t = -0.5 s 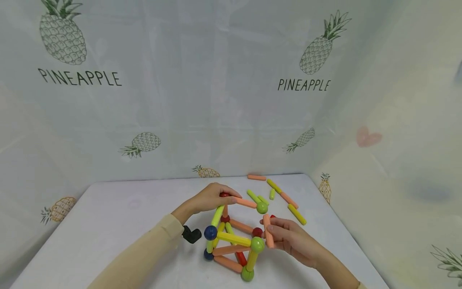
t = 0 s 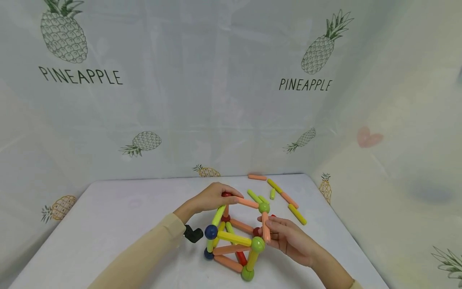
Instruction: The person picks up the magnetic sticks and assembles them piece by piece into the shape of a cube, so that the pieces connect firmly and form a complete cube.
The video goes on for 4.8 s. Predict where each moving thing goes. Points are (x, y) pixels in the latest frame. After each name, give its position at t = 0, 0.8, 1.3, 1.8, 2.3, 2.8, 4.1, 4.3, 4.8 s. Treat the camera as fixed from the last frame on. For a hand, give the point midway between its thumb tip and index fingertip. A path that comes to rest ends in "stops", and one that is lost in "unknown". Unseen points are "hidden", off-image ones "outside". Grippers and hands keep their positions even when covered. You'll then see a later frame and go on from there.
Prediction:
long yellow magnetic stick: (297, 214) (297, 214) (297, 214) (294, 210) (291, 210) (272, 218) hidden hidden hidden
left hand: (243, 203) (245, 203) (244, 202) (244, 203) (243, 203) (243, 203) (232, 196) (221, 200) (217, 228)
right hand: (264, 224) (262, 224) (266, 222) (299, 215) (295, 217) (271, 226) (265, 227) stops

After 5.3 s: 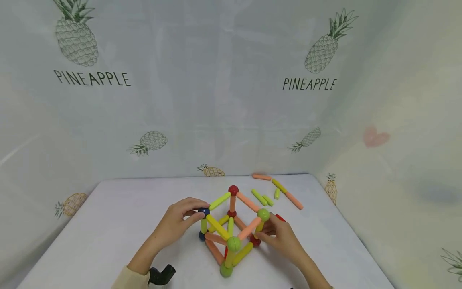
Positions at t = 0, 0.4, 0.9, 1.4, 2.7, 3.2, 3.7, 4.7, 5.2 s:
magnetic stick-and-ball cube frame: (232, 230) (219, 223) (213, 221) (210, 222) (210, 215) stops
long pink magnetic stick: (250, 228) (228, 225) (219, 223) (217, 223) (214, 217) stops
long yellow magnetic stick: (260, 226) (243, 231) (235, 233) (228, 230) stops
short red magnetic stick: (279, 229) (279, 229) (279, 229) hidden (203, 230) stops
long lime green magnetic stick: (259, 197) (259, 197) (259, 197) (259, 197) (259, 197) (259, 197) (259, 197) (255, 194) (251, 224)
left hand: (207, 215) (195, 200) (199, 218) (198, 236) (195, 226) (196, 228) stops
right hand: (258, 233) (242, 237) (235, 238) (260, 230) (205, 236) (205, 233) (229, 239) (259, 197) (253, 229)

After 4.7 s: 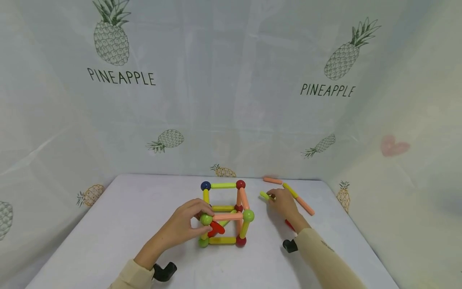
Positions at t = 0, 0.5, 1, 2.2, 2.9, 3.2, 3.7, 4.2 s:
long lime green magnetic stick: (266, 197) (263, 226) (241, 239) (240, 244) (245, 245) (252, 250) (252, 251) (236, 241)
right hand: (271, 200) (266, 231) (242, 245) (239, 247) (247, 250) (251, 255) (253, 257) (236, 247)

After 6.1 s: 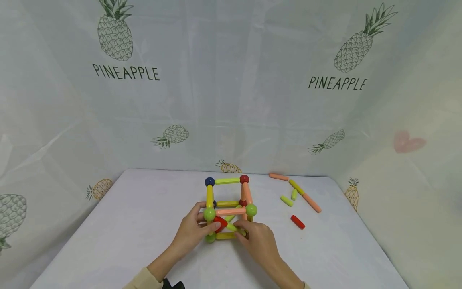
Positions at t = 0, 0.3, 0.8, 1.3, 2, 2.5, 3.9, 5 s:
long pink magnetic stick: (230, 211) (230, 211) (230, 211) (230, 212) (222, 206) (214, 194) (217, 190) (217, 190)
long yellow magnetic stick: (250, 219) (250, 219) (250, 219) (250, 225) (239, 228) (220, 223) (215, 220) (215, 220)
short red magnetic stick: (221, 222) (221, 222) (221, 222) (220, 222) (212, 210) hidden hidden hidden
short red magnetic stick: (298, 222) (298, 222) (298, 222) (298, 222) (298, 222) hidden (296, 220) (239, 229)
left hand: (217, 216) (216, 217) (211, 217) (213, 220) (205, 201) (210, 182) (213, 207) (214, 209)
right hand: (235, 234) (240, 235) (261, 197) (248, 178) (257, 189) (259, 205) (298, 224) (240, 234)

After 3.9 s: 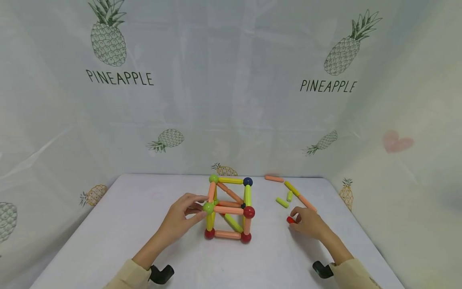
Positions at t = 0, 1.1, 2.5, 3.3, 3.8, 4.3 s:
short red magnetic stick: (292, 221) (235, 231) (218, 218) stops
right hand: (293, 225) (236, 236) (219, 221) (283, 216) (304, 198) (304, 202)

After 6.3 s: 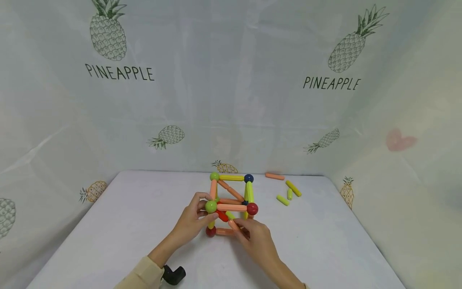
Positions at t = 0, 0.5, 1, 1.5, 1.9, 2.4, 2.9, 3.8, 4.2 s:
long pink magnetic stick: (237, 230) (236, 230) (237, 231) (245, 242) (251, 250) (242, 232) (236, 228) stops
right hand: (231, 230) (232, 230) (233, 232) (245, 243) (250, 254) (240, 237) (236, 234) (236, 228) (256, 214)

